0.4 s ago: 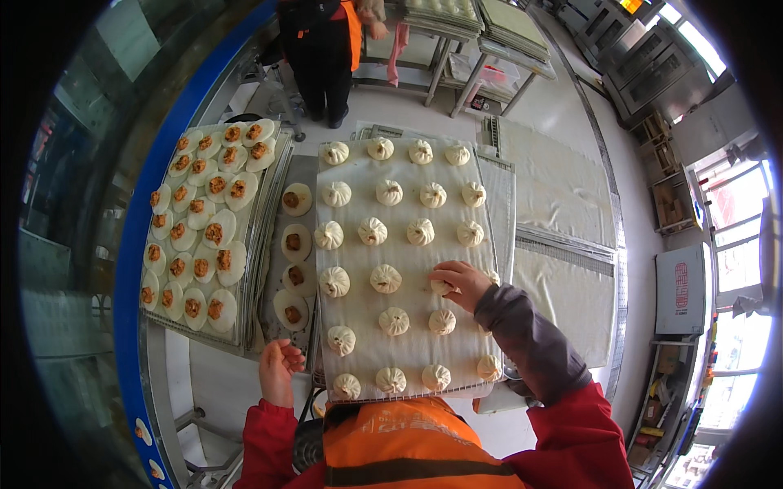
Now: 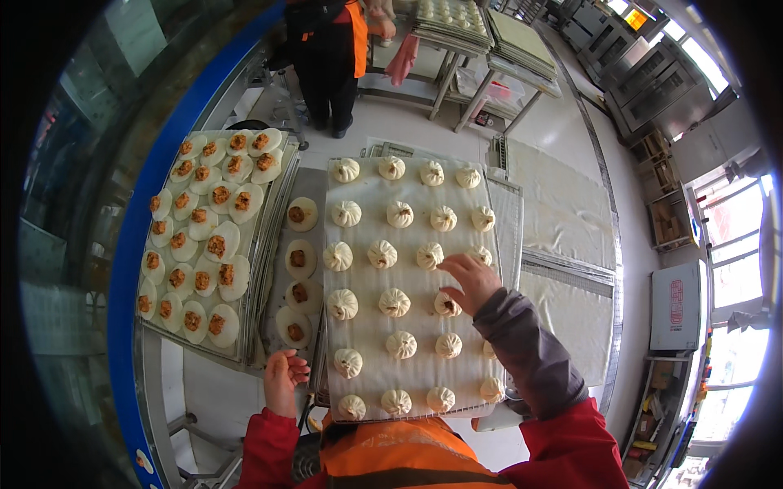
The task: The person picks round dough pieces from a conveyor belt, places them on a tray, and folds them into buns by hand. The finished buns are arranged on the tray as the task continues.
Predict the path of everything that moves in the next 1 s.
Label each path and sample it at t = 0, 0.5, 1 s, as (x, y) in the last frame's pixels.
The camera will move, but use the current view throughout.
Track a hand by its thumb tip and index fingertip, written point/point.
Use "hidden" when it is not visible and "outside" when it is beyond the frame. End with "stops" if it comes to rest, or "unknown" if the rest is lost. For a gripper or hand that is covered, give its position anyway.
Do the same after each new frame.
left hand: (279, 354)/(292, 353) (274, 336)/(290, 335) (287, 326)/(300, 325)
right hand: (445, 296)/(436, 265) (440, 273)/(428, 252) (388, 268)/(369, 249)

